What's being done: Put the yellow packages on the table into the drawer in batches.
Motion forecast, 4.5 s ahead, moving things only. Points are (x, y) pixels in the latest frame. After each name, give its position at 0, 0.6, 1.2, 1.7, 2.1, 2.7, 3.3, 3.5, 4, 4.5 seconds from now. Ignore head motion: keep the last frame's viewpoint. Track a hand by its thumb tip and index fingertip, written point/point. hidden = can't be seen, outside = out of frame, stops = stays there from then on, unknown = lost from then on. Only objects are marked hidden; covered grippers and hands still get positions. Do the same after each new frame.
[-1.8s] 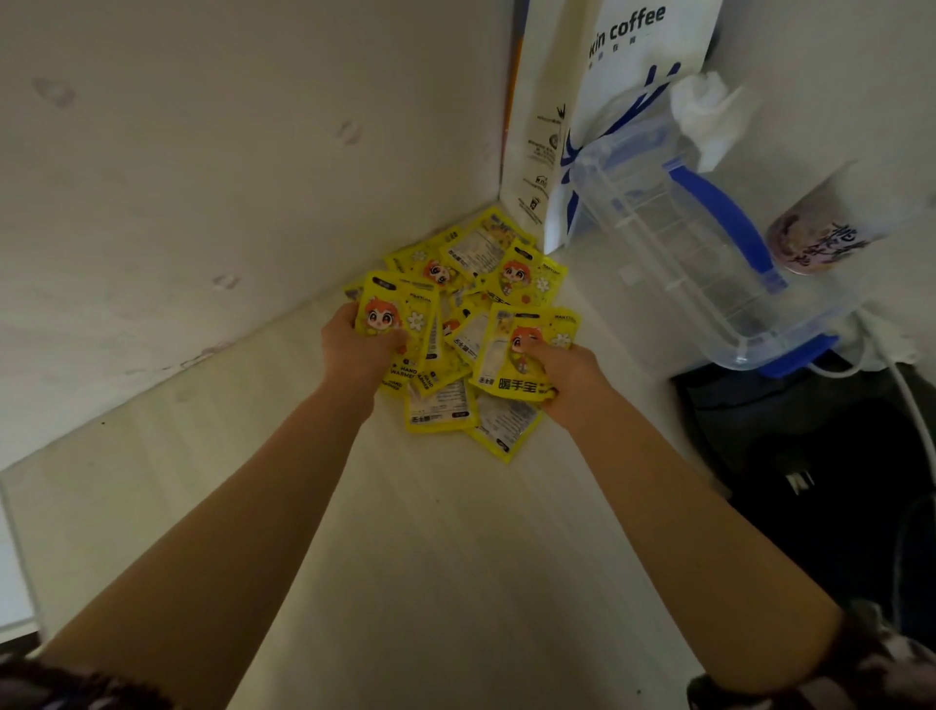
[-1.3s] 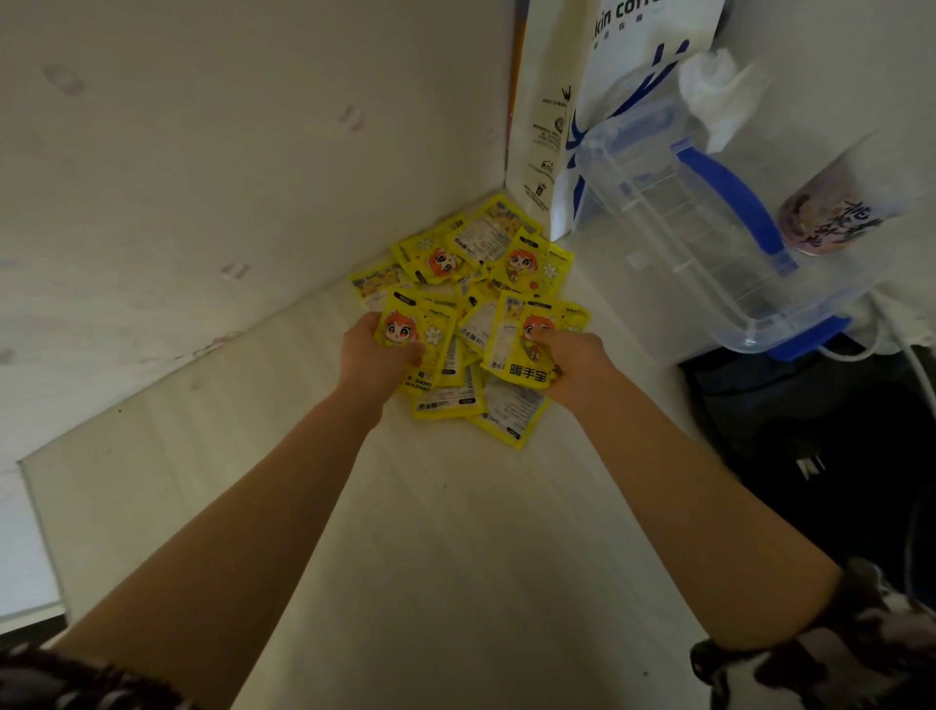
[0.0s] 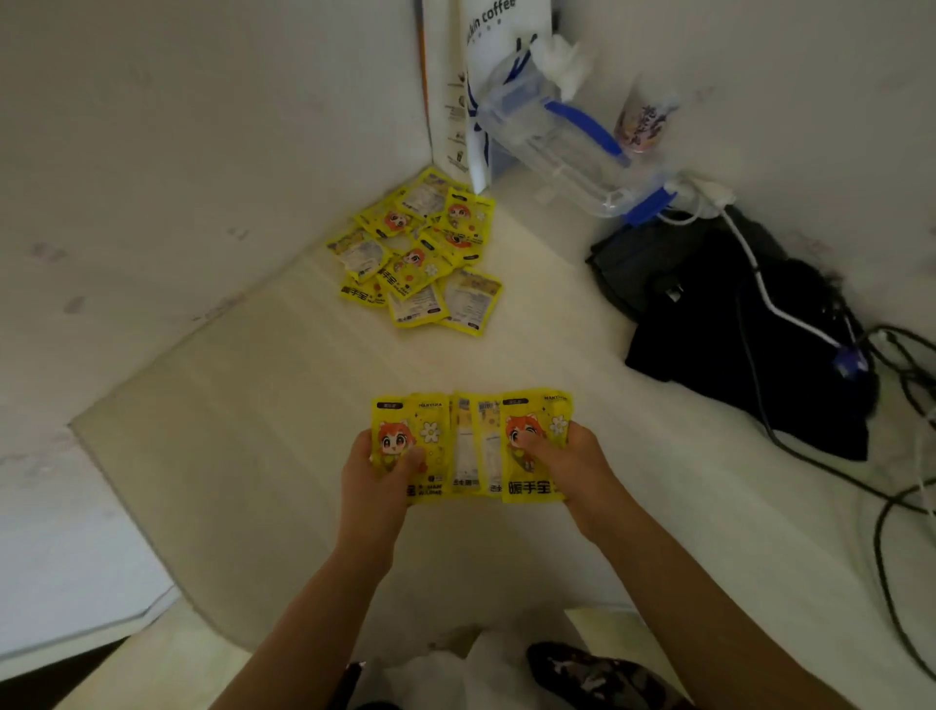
bunch of yellow packets: (420, 445) (453, 584) outside outside outside outside outside outside outside outside
bunch of yellow packets: (529, 445) (561, 652) outside outside outside outside outside outside outside outside
left hand: (417, 449)/(409, 436) (444, 592)/(444, 571) outside outside outside outside outside outside outside outside
right hand: (513, 433)/(511, 421) (548, 648)/(545, 628) outside outside outside outside outside outside outside outside

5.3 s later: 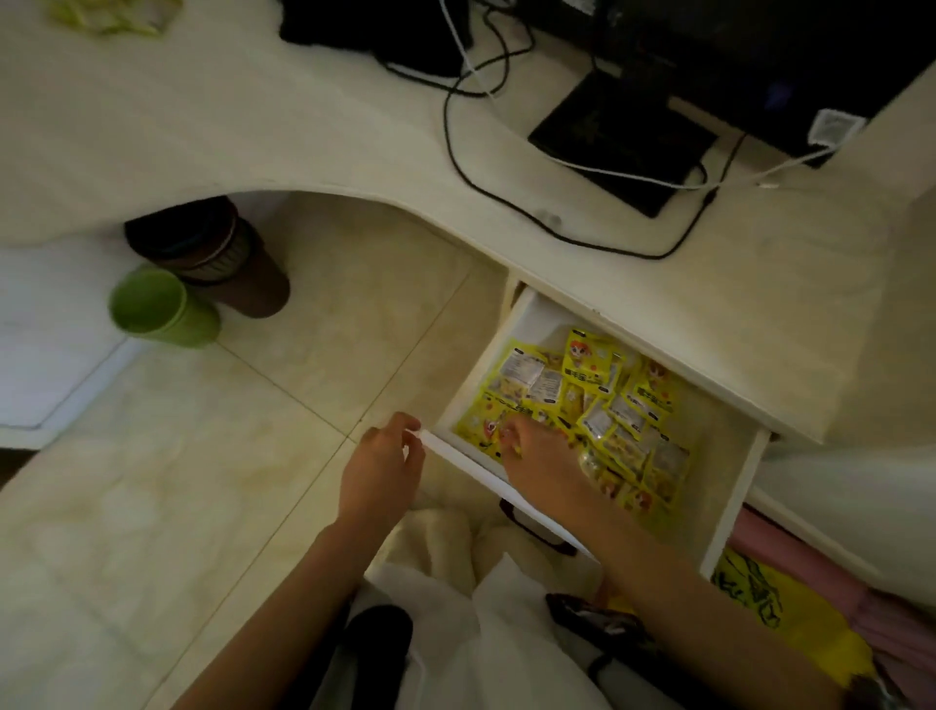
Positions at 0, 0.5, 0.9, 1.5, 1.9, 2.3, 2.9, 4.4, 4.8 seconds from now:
bunch of yellow packets: hidden hidden hidden hidden hidden outside outside (21, 32) (7, 30)
bunch of yellow packets: hidden hidden hidden hidden hidden outside outside outside (124, 6)
left hand: (415, 437)/(418, 423) (192, 405)/(196, 393) (89, 317)/(94, 308) (35, 145)/(43, 144) (8, 73)/(21, 74) outside outside (103, 61)/(104, 36) (105, 60)/(86, 37)
right hand: (505, 437)/(503, 422) (302, 360)/(310, 352) (182, 274)/(195, 267) (116, 106)/(129, 107) (99, 42)/(115, 45) outside outside (175, 50)/(153, 21) (176, 24)/(171, 18)

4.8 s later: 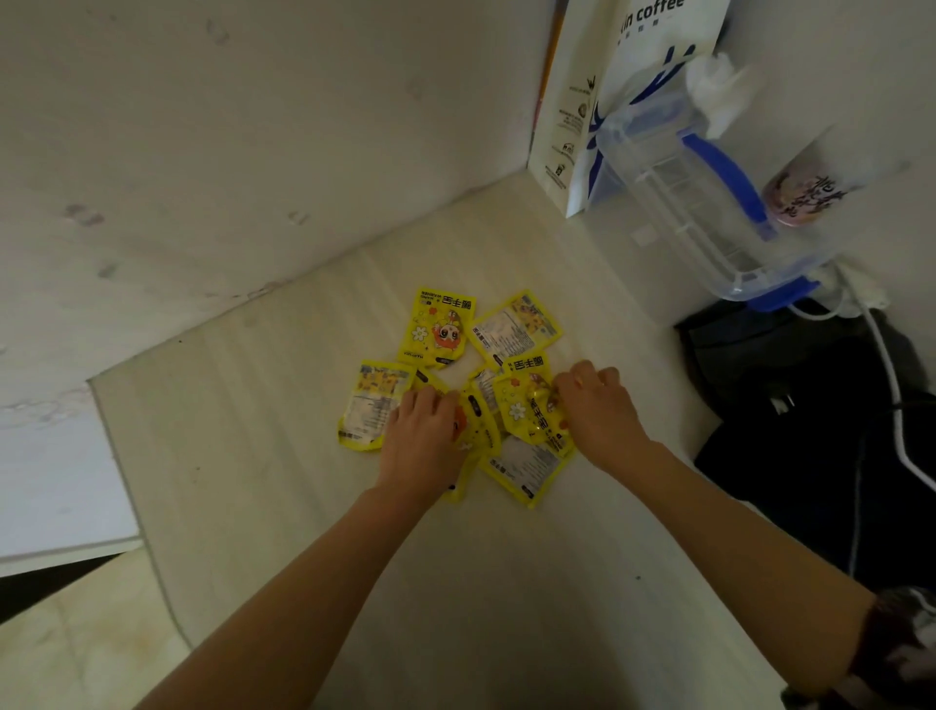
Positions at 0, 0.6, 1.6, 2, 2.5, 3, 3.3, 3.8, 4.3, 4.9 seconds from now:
bunch of yellow packets: (383, 408) (365, 405) (318, 434) (433, 445) (432, 467) (419, 488) (429, 508) (408, 635) outside outside
bunch of yellow packets: (532, 404) (550, 403) (586, 402) (539, 466) (535, 462) (557, 477) (592, 510) outside outside outside
left hand: (470, 443)/(454, 391) (389, 403)/(345, 376) (347, 432)/(307, 426) (454, 453)/(427, 425) (436, 470)/(415, 459) (429, 486)/(412, 476) (437, 505)/(419, 489) (422, 619)/(409, 593) outside outside
right hand: (570, 409)/(560, 383) (539, 390)/(559, 393) (566, 393)/(592, 382) (536, 477)/(563, 473) (527, 460)/(540, 435) (544, 464)/(555, 445) (580, 497)/(588, 474) (546, 688)/(566, 677) outside outside

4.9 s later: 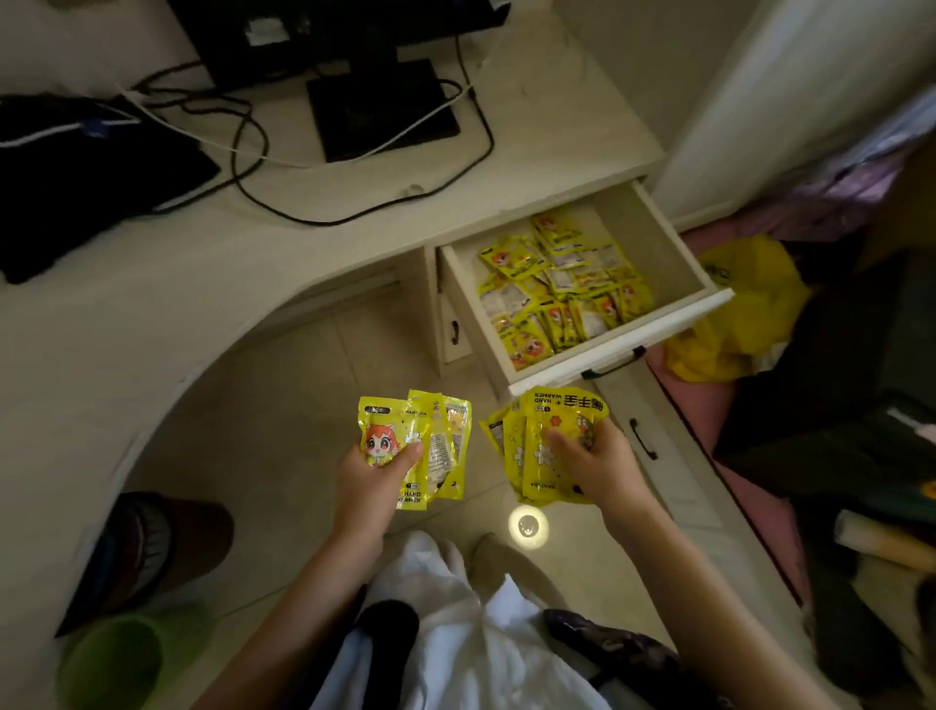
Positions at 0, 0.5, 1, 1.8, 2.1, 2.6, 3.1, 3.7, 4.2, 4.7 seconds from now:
bunch of yellow packets: (412, 448) (513, 349) (531, 285) (503, 266) (492, 266) stops
bunch of yellow packets: (548, 445) (635, 352) (647, 276) (588, 237) (558, 238) stops
left hand: (420, 445)/(402, 440) (522, 346)/(503, 342) (535, 277)/(525, 280) (510, 253)/(493, 274) (493, 253)/(482, 266) (502, 279)/(492, 284) (561, 297)/(545, 285) (524, 382)/(506, 365) (406, 577)/(385, 559) (203, 681)/(180, 674)
right hand: (547, 429)/(555, 424) (634, 338)/(637, 334) (643, 260)/(650, 261) (583, 231)/(587, 238) (551, 227)/(565, 228) (603, 236)/(603, 238) (640, 251)/(624, 246) (568, 305)/(551, 301) (451, 441)/(431, 431) (265, 529)/(248, 518)

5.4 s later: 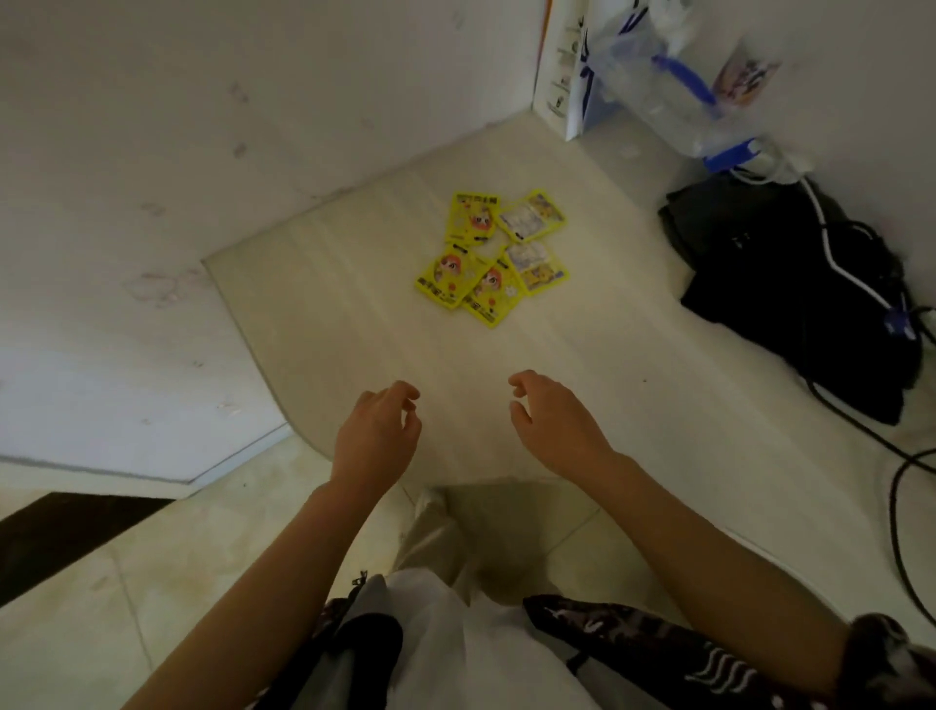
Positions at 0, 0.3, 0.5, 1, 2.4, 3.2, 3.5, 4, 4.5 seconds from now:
bunch of yellow packets: (455, 263) (455, 263) (455, 263) (454, 272) (470, 224) (475, 222) (482, 222) (419, 257) (414, 305)
bunch of yellow packets: (532, 266) (532, 266) (532, 266) (526, 263) (519, 221) (530, 243) (544, 250) (492, 299) (494, 298)
left hand: (411, 408)/(416, 390) (407, 325)/(413, 315) (424, 290)/(430, 285) (450, 263)/(434, 251) (467, 211)/(448, 214) (489, 217)/(444, 208) (492, 219)/(458, 209) (439, 242)/(416, 253) (430, 294)/(420, 293)
right hand: (514, 397)/(511, 376) (514, 315)/(515, 304) (522, 286)/(527, 278) (521, 253)/(553, 245) (514, 219)/(512, 192) (527, 252)/(543, 214) (539, 247)/(554, 233) (495, 294)/(492, 270) (494, 287)/(498, 269)

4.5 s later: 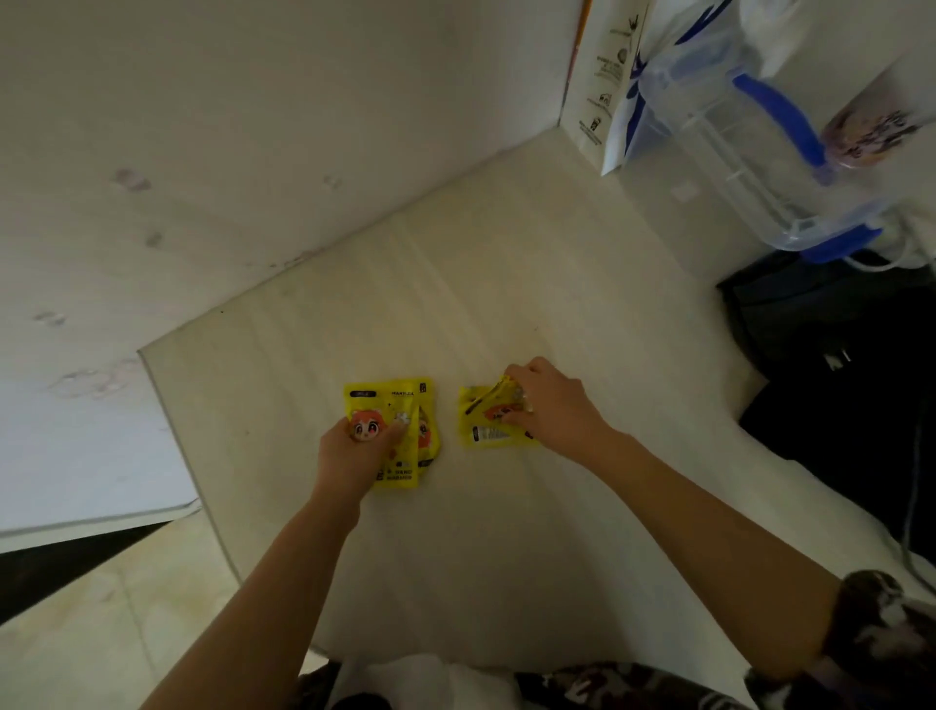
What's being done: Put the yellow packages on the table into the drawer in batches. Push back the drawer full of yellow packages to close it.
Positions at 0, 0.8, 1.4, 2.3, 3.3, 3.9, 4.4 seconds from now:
bunch of yellow packets: (390, 430) (404, 514) outside outside outside outside outside
bunch of yellow packets: (494, 414) (505, 549) outside outside outside outside outside
left hand: (409, 424)/(397, 420) (417, 514)/(418, 496) outside/(482, 707) outside outside outside outside
right hand: (494, 412)/(501, 377) (494, 529)/(515, 511) outside outside outside outside outside

